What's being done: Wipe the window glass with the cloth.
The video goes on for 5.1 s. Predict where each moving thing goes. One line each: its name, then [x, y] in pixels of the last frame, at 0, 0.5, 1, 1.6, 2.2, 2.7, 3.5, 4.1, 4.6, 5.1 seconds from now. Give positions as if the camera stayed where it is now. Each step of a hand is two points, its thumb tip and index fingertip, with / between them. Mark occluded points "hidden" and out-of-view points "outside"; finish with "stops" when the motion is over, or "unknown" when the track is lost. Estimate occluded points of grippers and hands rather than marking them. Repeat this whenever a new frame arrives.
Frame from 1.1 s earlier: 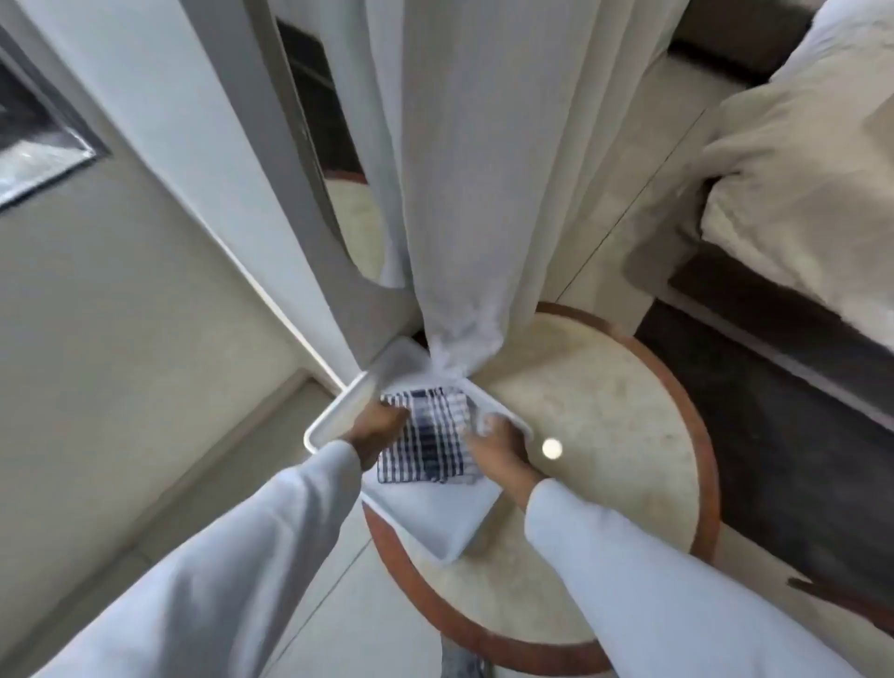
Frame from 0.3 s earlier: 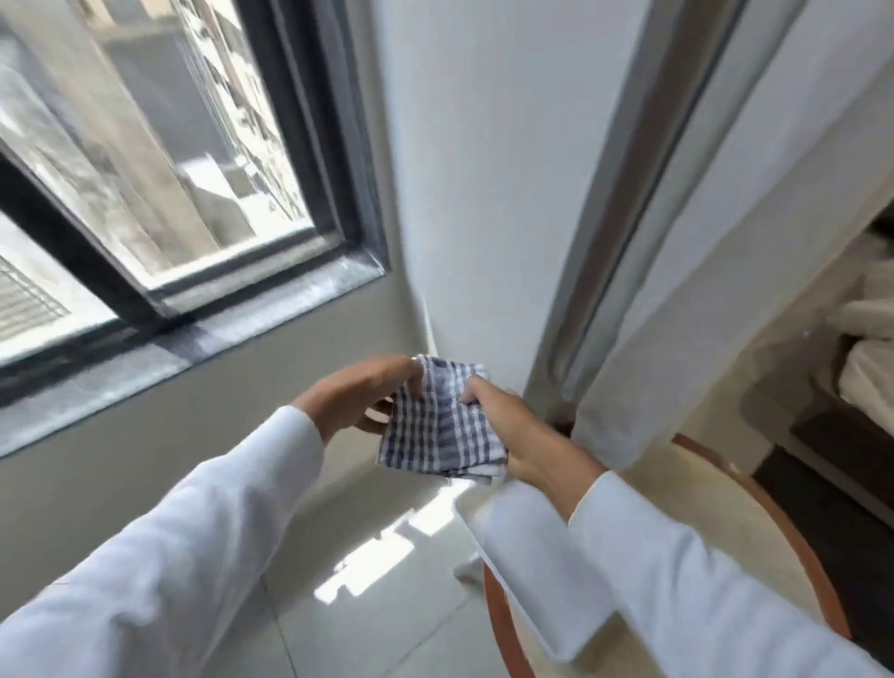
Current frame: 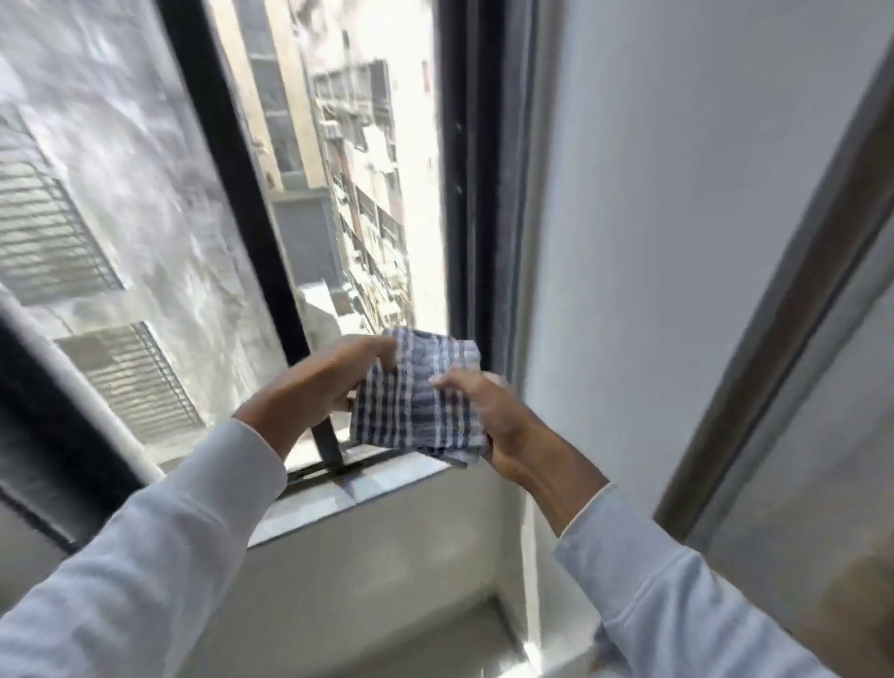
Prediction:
checkered cloth: [416, 396] [122, 36] outside [77, 199] [97, 163] outside [299, 91] [379, 139] [290, 52] [301, 51]
left hand: [389, 366]/[399, 363] outside outside outside outside [164, 106]/[123, 18] [231, 134]/[192, 38] [231, 140]/[193, 41] [232, 136]/[193, 41] [211, 27]/[214, 55]
right hand: [434, 388]/[425, 390] [146, 72]/[97, 21] outside [99, 248]/[23, 209] [116, 215]/[40, 162] [286, 36]/outside [304, 124]/[269, 95] [349, 170]/[351, 166] [271, 105]/[246, 64] [333, 4]/outside

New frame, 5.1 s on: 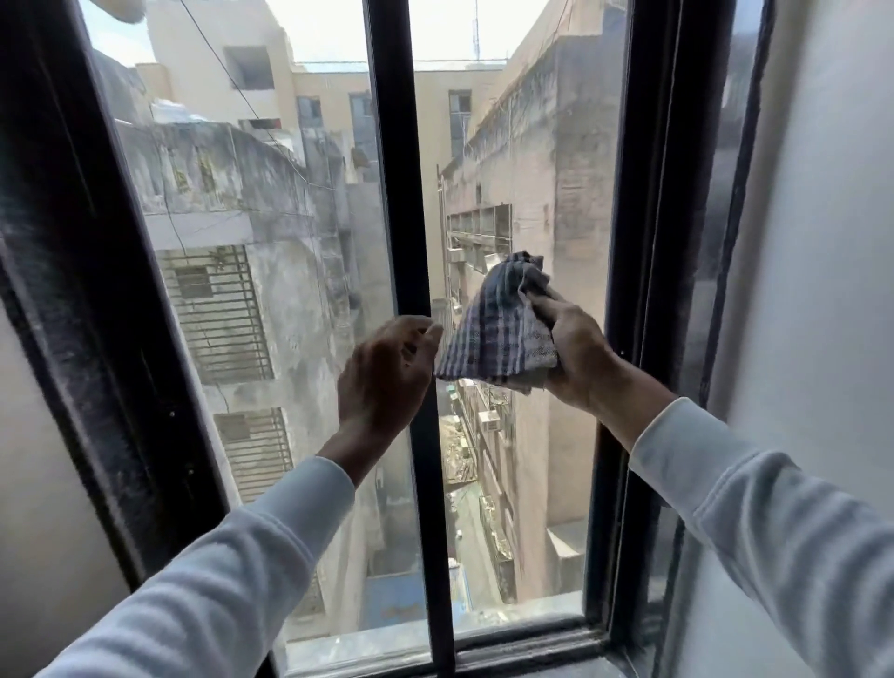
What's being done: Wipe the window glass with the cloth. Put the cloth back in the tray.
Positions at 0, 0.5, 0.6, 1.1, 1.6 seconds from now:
checkered cloth: [499, 327] [454, 325] [457, 321] outside outside
left hand: [436, 323]/[428, 327] [385, 251]/[407, 299] [380, 241]/[401, 300] [530, 595]/outside outside
right hand: [531, 294]/[504, 282] [514, 305]/[510, 284] [523, 301]/[519, 268] outside/[715, 657] outside

